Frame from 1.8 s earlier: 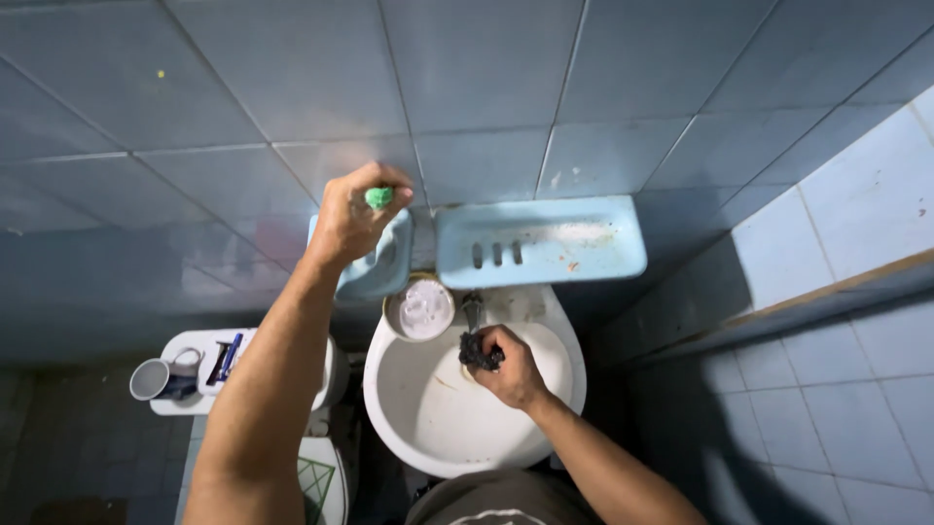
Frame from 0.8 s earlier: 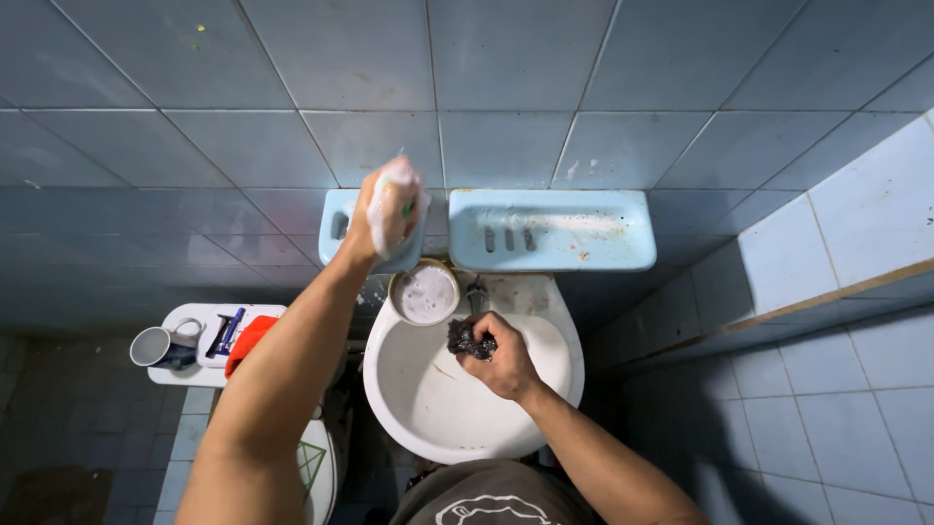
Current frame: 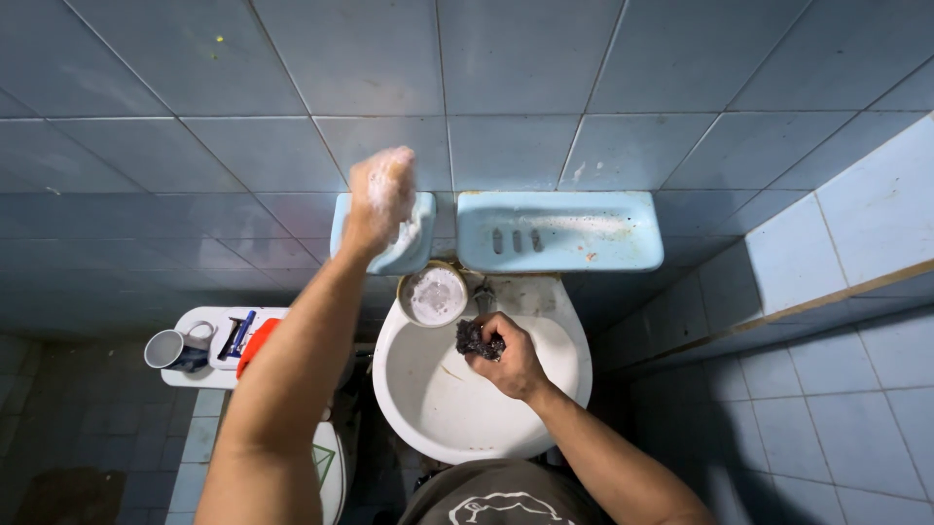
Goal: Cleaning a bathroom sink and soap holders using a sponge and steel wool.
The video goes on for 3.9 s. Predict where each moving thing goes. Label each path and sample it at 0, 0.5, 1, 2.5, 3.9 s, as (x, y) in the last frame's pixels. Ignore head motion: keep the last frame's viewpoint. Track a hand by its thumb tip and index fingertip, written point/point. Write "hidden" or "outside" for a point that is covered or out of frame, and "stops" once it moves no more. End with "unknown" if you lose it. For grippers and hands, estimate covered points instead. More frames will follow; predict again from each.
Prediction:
green sponge: hidden hidden hidden (466, 265) (513, 316)
dark steel wool scrubber: (477, 338) (472, 341) (486, 343) (496, 339) (505, 367)
left hand: (406, 156)/(409, 187) (365, 124)/(377, 172) (445, 145)/(428, 168) (464, 262)/(468, 240) (500, 322)/(520, 305)
right hand: (470, 358)/(485, 342) (465, 361)/(482, 343) (476, 360)/(494, 346) (487, 359)/(505, 345) (495, 377)/(504, 360)

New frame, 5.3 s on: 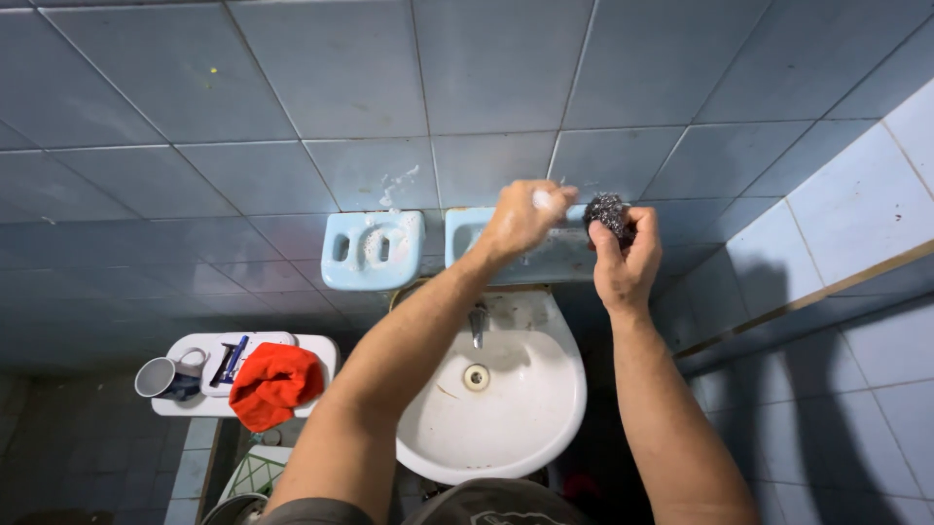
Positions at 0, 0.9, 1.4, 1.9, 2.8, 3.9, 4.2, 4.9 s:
green sponge: hidden (561, 195) (500, 215) (427, 308) (417, 308) stops
dark steel wool scrubber: (607, 217) (618, 208) (600, 213) (581, 216) (511, 231) (492, 215) (571, 216) (500, 217)
left hand: (575, 195)/(563, 216) (573, 206)/(579, 171) (513, 231)/(512, 203) (431, 319)/(427, 303) (499, 252)/(496, 218) (482, 223)/(490, 209) (564, 225)/(569, 211) (491, 222)/(490, 229)
right hand: (597, 224)/(612, 221) (606, 215)/(621, 211) (585, 222)/(609, 217) (566, 222)/(592, 211) (524, 252)/(531, 229) (629, 206)/(635, 191) (661, 203)/(641, 190) (670, 207)/(640, 192)

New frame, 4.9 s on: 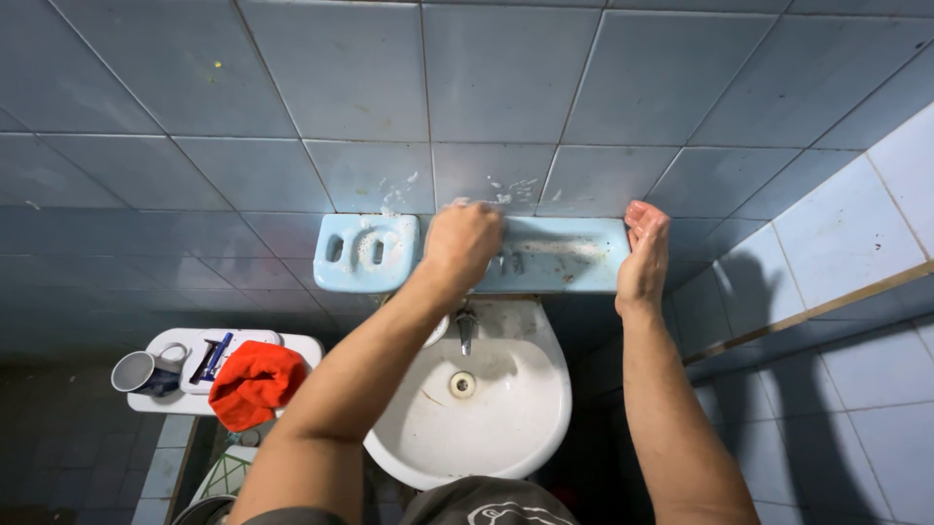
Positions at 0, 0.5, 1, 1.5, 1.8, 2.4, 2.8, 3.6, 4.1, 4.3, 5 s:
dark steel wool scrubber: (496, 225) (578, 252) (586, 254) (579, 255) (544, 260) (579, 257) (554, 259) (579, 249) (600, 249) (565, 250) (520, 243)
left hand: (486, 229)/(486, 236) (570, 266)/(578, 251) (582, 252)/(594, 248) (567, 255)/(579, 249) (531, 253)/(550, 254) (571, 254)/(586, 251) (546, 254)/(557, 258) (573, 251)/(577, 256) (590, 254)/(591, 255) (556, 250)/(553, 252) (513, 245)/(512, 240)
right hand: (663, 221)/(634, 206) (627, 222)/(615, 202) (615, 220)/(602, 206) (601, 223)/(592, 211) (594, 227)/(587, 218) (615, 231)/(596, 206) (634, 233)/(602, 203) (651, 232)/(656, 217) (629, 252)/(635, 230) (616, 263)/(630, 232) (616, 262)/(629, 231)

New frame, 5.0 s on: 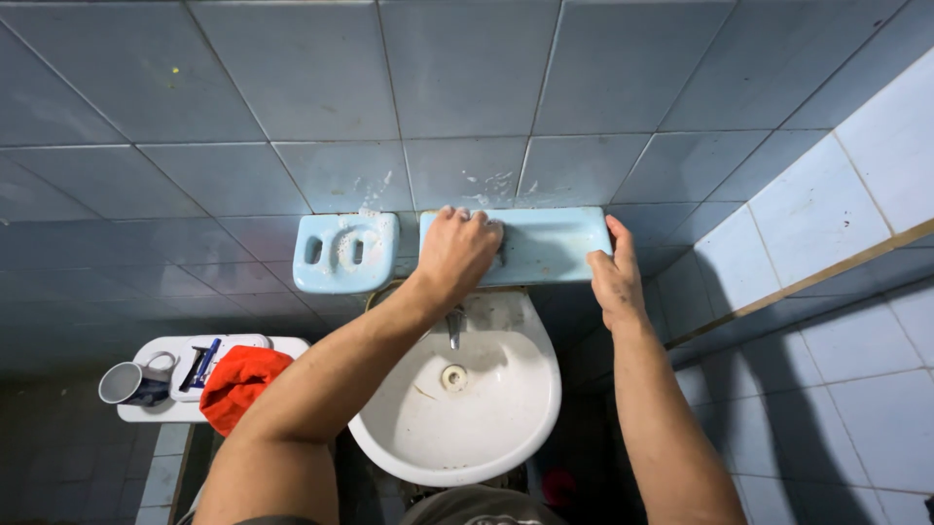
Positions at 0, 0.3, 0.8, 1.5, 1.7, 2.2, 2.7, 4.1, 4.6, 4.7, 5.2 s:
dark steel wool scrubber: (495, 238) (579, 218) (455, 227) (451, 227) (480, 225) (458, 228) (512, 235) (584, 269) (544, 281) (581, 281) (499, 281)
left hand: (488, 240)/(486, 235) (570, 232)/(577, 213) (445, 226)/(445, 229) (443, 230)/(442, 231) (466, 237)/(474, 226) (441, 230)/(456, 224) (496, 232)/(506, 230) (577, 267)/(583, 262) (540, 298)/(553, 276) (574, 291)/(585, 276) (493, 293)/(503, 274)

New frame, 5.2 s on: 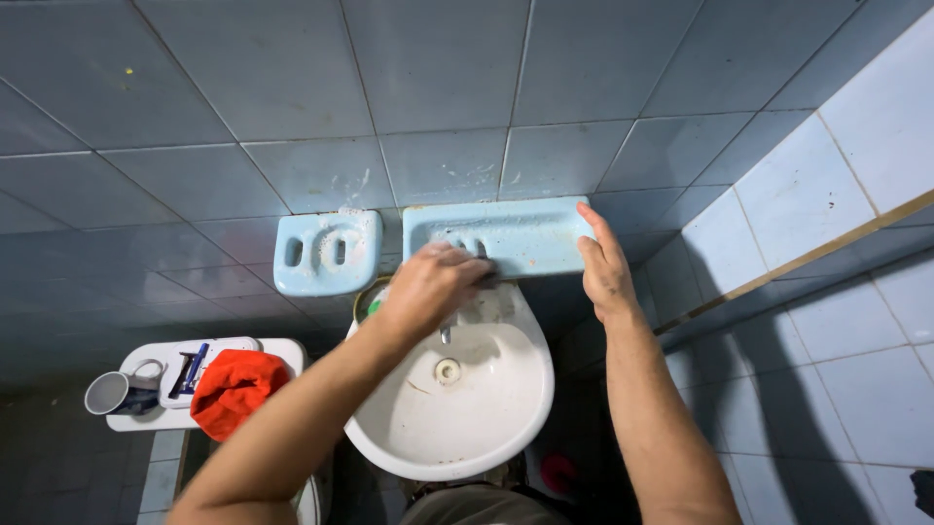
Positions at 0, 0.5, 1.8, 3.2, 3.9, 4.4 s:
dark steel wool scrubber: (486, 273) (462, 276) hidden (546, 247) (456, 232) (460, 218)
left hand: (480, 286)/(489, 266) (447, 281)/(465, 261) (556, 262)/(554, 249) (544, 248)/(538, 247) (447, 230)/(452, 225) (447, 223)/(458, 213)
right hand: (584, 239)/(579, 207) (581, 242)/(578, 210) (563, 253)/(562, 225) (527, 293)/(583, 201) (532, 289)/(561, 232) (513, 290)/(550, 233)

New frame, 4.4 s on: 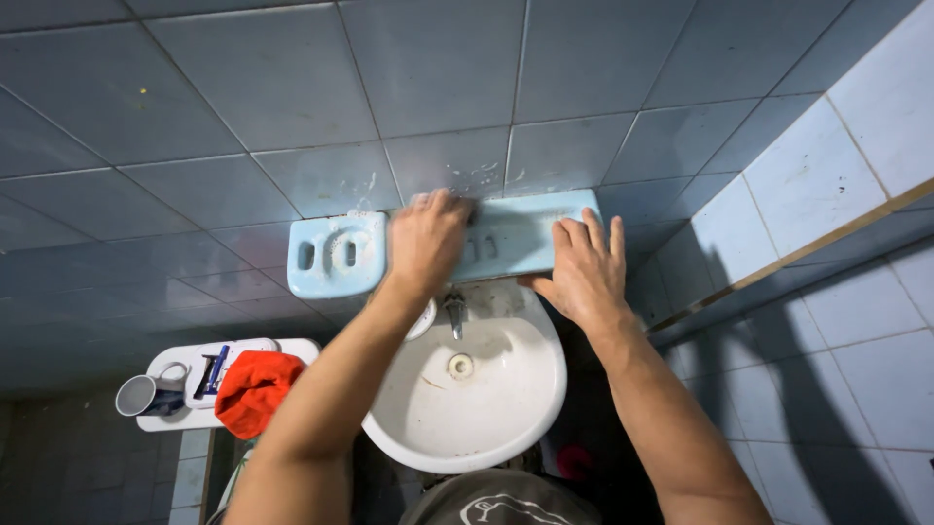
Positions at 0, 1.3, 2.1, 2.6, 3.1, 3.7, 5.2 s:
dark steel wool scrubber: (467, 213) (462, 221) (507, 221) (443, 222) (495, 236) (536, 241) (609, 218)
left hand: (455, 218)/(465, 208) (445, 223)/(464, 207) (491, 228)/(500, 201) (427, 224)/(447, 210) (488, 236)/(489, 220) (545, 250)/(546, 241) (602, 223)/(601, 220)
right hand: (523, 282)/(557, 223) (510, 280)/(537, 224) (500, 288)/(511, 227) (533, 289)/(540, 250) (553, 226)/(553, 207) (619, 246)/(618, 213) (668, 284)/(655, 233)

